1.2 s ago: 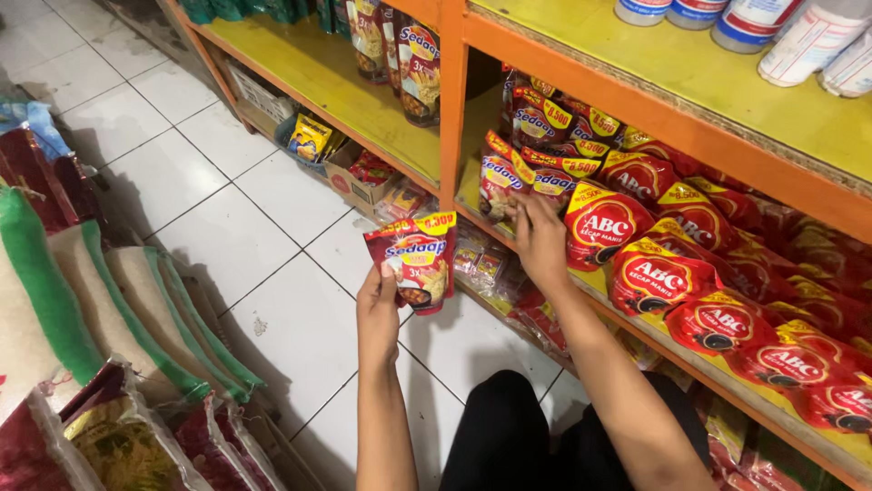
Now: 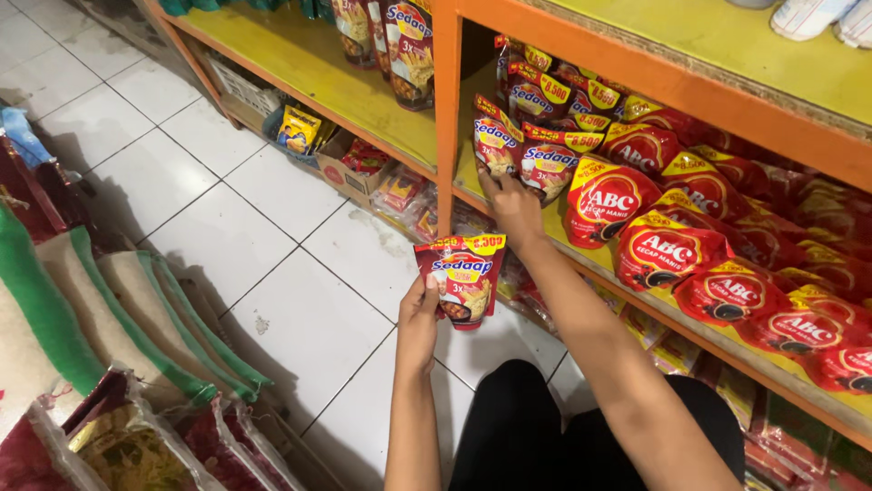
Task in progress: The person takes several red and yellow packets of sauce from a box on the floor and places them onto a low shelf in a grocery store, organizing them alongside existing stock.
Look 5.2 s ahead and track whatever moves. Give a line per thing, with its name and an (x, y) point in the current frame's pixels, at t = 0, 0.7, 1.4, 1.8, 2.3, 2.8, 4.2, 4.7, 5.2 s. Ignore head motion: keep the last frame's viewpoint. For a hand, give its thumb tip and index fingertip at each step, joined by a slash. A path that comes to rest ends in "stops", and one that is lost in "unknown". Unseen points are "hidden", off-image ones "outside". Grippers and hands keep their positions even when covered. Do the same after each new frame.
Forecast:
red and yellow Sedaap sauce pouch: (461, 281) (513, 189) (518, 161) (532, 152) (508, 148) hidden hidden hidden hidden
red and yellow Sedaap sauce pouch: (496, 142) (504, 119) (504, 119) (504, 119) hidden hidden hidden hidden hidden
left hand: (429, 276)/(450, 270) (487, 180)/(486, 175) (510, 193)/(483, 139) (524, 181)/(503, 131) (545, 217)/(518, 178) outside outside outside outside
right hand: (493, 200)/(481, 169) (525, 203)/(525, 214) (526, 198)/(539, 175) (531, 213)/(541, 173) (579, 346)/(574, 313) outside outside outside outside

